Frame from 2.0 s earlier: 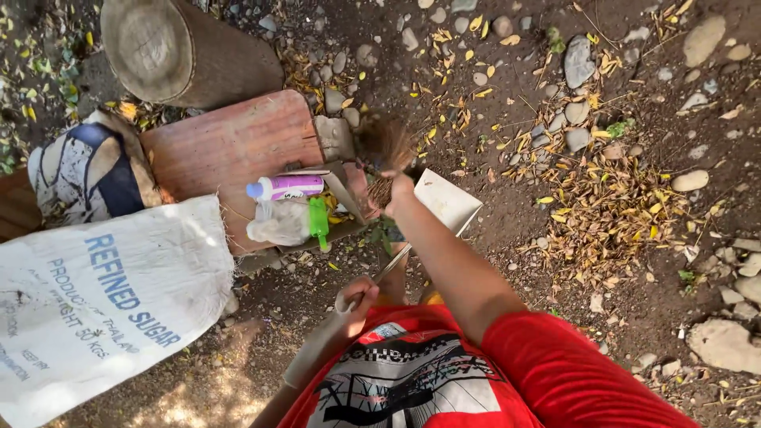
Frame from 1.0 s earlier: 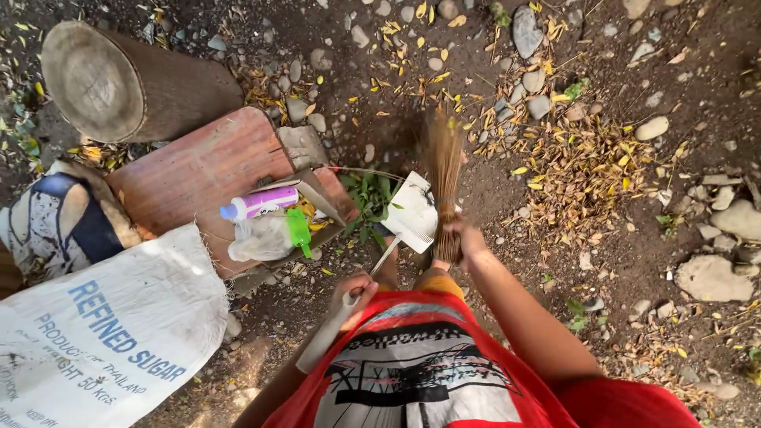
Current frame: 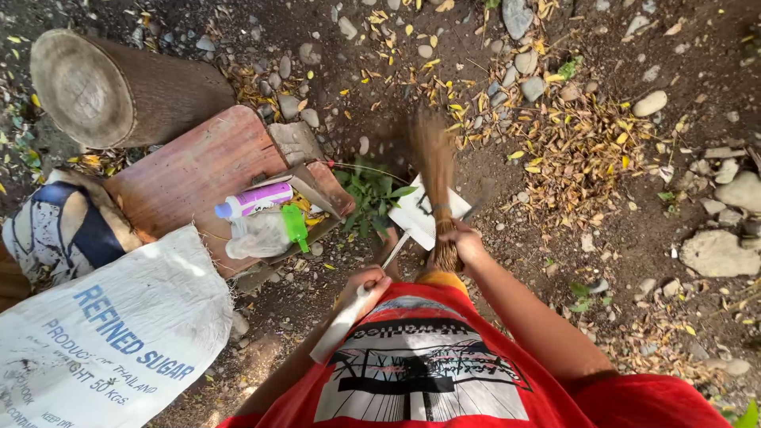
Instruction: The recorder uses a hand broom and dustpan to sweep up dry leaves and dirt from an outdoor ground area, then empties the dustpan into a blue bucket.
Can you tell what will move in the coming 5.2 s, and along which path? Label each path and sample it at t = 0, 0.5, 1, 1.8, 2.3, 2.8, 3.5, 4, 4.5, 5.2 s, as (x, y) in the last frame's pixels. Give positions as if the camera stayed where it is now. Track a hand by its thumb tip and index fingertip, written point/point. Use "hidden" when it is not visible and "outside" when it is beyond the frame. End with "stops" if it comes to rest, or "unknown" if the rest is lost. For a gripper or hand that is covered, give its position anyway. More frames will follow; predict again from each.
brown stick hand broom: (438, 184) (468, 200) (487, 183) (442, 123) (403, 86) (451, 126) (399, 53) (424, 7) outside outside
white long-handled dustpan: (419, 218) (459, 240) (467, 232) (409, 159) (425, 159) (503, 149) (516, 105) (489, 50) (492, 29) (478, 3)
left hand: (387, 281)/(378, 288) (413, 286)/(407, 296) (405, 281)/(400, 289) (362, 235)/(357, 247) (384, 229)/(377, 239) (445, 222)/(439, 229) (439, 170)/(428, 177) (407, 106)/(395, 112) (399, 78)/(386, 84) (390, 68)/(376, 74)
right hand: (445, 233)/(450, 217) (479, 228)/(474, 228) (507, 217)/(497, 215) (438, 154)/(431, 154) (429, 112)/(425, 116) (479, 167)/(465, 165) (410, 88)/(404, 92) (407, 35)/(404, 35) (429, 32)/(421, 29) (393, 14)/(385, 30)

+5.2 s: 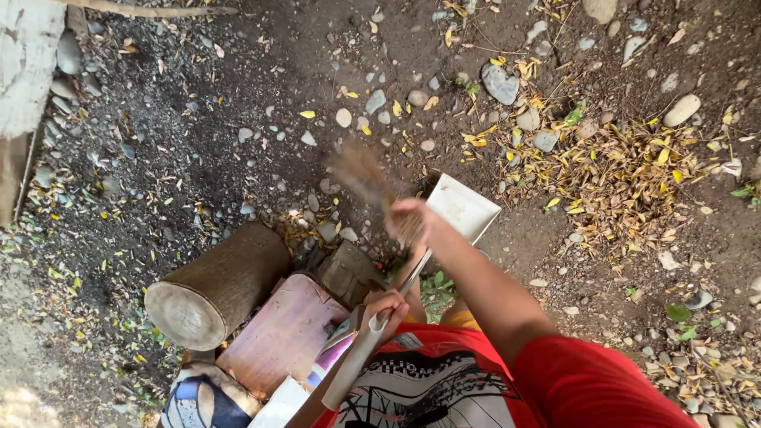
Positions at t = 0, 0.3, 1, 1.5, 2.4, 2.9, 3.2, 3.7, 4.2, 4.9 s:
brown stick hand broom: (375, 188) (397, 188) (422, 176) (421, 168) (439, 152) (495, 155) (434, 229) (533, 203) (533, 190) (528, 211)
white long-handled dustpan: (461, 213) (454, 219) (466, 227) (468, 222) (472, 229) (471, 239) (494, 248) (501, 264) (516, 251) (506, 241)
left hand: (408, 305)/(398, 312) (404, 305)/(394, 312) (411, 310)/(401, 315) (411, 308)/(399, 314) (409, 307)/(398, 313) (422, 309)/(412, 313) (437, 314)/(425, 319) (441, 319)/(431, 323) (448, 308)/(437, 311) (448, 293)/(440, 300)
right hand: (390, 210)/(388, 218) (418, 222)/(404, 220) (420, 228)/(418, 216) (424, 199)/(418, 201) (454, 179)/(441, 177) (502, 194)/(493, 192) (458, 252)/(444, 253) (550, 236)/(537, 230) (562, 214)/(554, 214) (544, 252)/(526, 245)

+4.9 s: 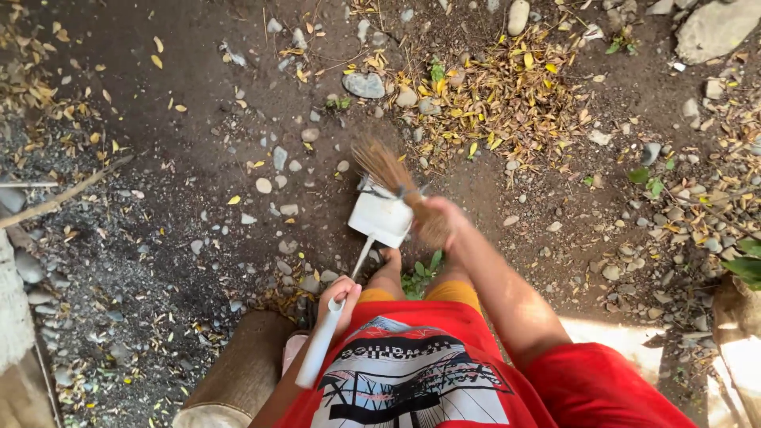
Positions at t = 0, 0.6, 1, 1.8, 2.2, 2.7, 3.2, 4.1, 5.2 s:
brown stick hand broom: (396, 181) (503, 186) (529, 150) (523, 159) (549, 202) (516, 134) (405, 106) (423, 95) (450, 143)
white long-handled dustpan: (380, 218) (410, 194) (418, 180) (421, 183) (441, 159) (451, 164) (427, 168) (387, 114) (398, 137)
left hand: (358, 286)/(354, 296) (388, 268)/(392, 278) (421, 267)/(424, 277) (428, 269)/(434, 278) (438, 244)/(442, 254) (454, 251)/(452, 265) (410, 242)/(406, 252) (364, 185)/(355, 194) (369, 209)/(358, 222)
right hand: (427, 205)/(416, 207) (551, 223)/(533, 222) (567, 165)/(551, 168) (572, 219)/(556, 199) (582, 215)/(570, 214) (551, 189)/(535, 166) (427, 124)/(418, 130) (443, 147)/(436, 136) (458, 185)/(454, 171)

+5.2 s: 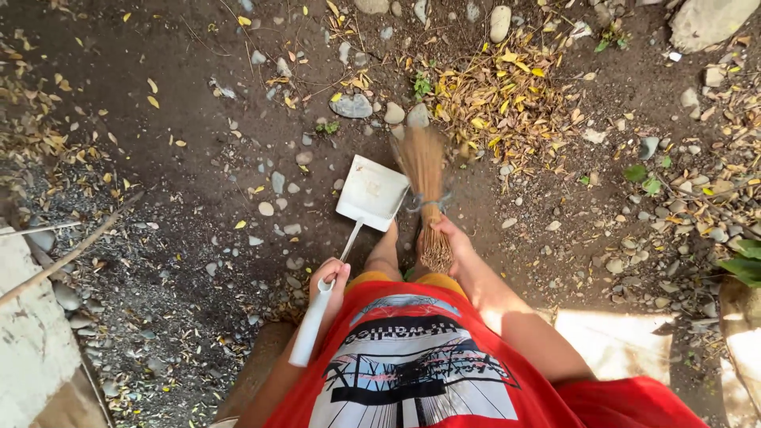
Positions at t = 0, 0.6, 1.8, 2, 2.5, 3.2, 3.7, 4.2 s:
brown stick hand broom: (427, 184) (462, 186) (481, 145) (426, 134) (264, 152) (326, 81) (379, 72) (379, 84)
white long-handled dustpan: (371, 195) (398, 215) (415, 191) (411, 186) (356, 147) (300, 113) (317, 120) (301, 113)
left hand: (348, 266)/(340, 279) (366, 295)/(364, 307) (393, 264)/(388, 279) (389, 264)/(385, 277) (318, 242)/(312, 256) (269, 184)/(259, 192) (264, 183)/(251, 189) (247, 165)/(241, 176)
right hand: (436, 225)/(432, 210) (467, 218)/(460, 213) (507, 212)/(499, 190) (470, 211)/(460, 182) (273, 170)/(278, 176) (334, 135)/(337, 125) (388, 115)/(387, 111) (380, 126)/(385, 121)

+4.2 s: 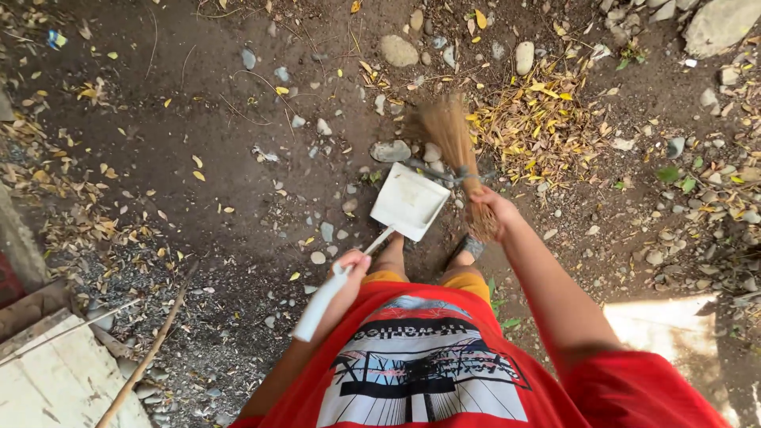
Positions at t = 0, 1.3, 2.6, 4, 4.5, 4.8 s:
brown stick hand broom: (460, 157) (468, 253) (310, 115) (434, 126) (459, 126) (473, 126)
white long-handled dustpan: (409, 203) (410, 235) (376, 169) (366, 136) (355, 126) (372, 120)
left hand: (369, 259)/(363, 269) (398, 317)/(402, 326) (368, 242)/(361, 252) (339, 187)/(327, 201) (342, 196)/(337, 217) (348, 202)/(348, 219)
right hand: (471, 197)/(467, 186) (497, 293)/(486, 274) (338, 136)/(342, 143) (463, 159)/(453, 160) (477, 167)/(477, 154) (496, 187)/(498, 166)

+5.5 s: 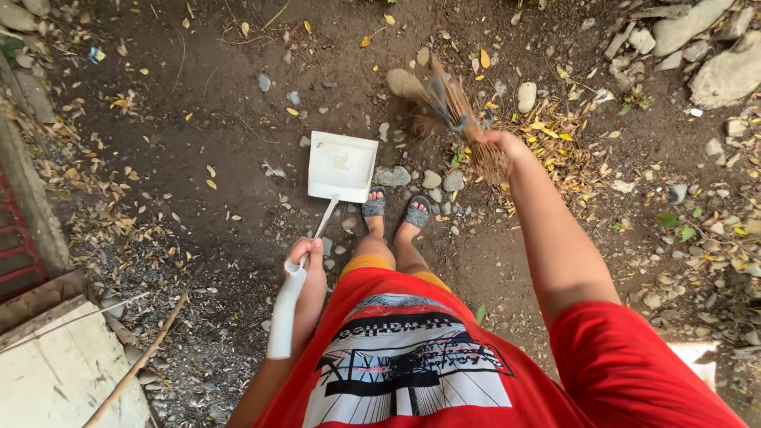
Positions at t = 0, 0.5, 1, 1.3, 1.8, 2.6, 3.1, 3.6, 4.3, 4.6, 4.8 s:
brown stick hand broom: (458, 117) (427, 120) (448, 112) (291, 111) (390, 19) outside outside outside outside outside outside
white long-handled dustpan: (340, 170) (358, 148) (370, 133) (390, 123) (335, 37) (332, 14) (335, 3) outside (376, 6) (372, 16) (394, 11)
left hand: (319, 244)/(319, 261) (340, 222)/(335, 240) (345, 215)/(342, 226) (335, 199)/(332, 211) (278, 120)/(269, 128) (281, 81)/(266, 87) (281, 56)/(268, 62) (300, 52)/(283, 58) (318, 51)/(302, 52) (319, 52)/(301, 53) (328, 50)/(311, 53)
right hand: (478, 140)/(470, 143) (460, 150)/(454, 148) (464, 160)/(457, 153) (307, 127)/(302, 139) (417, 38)/(413, 52) outside/(383, 4) outside outside/(417, 8) outside outside outside

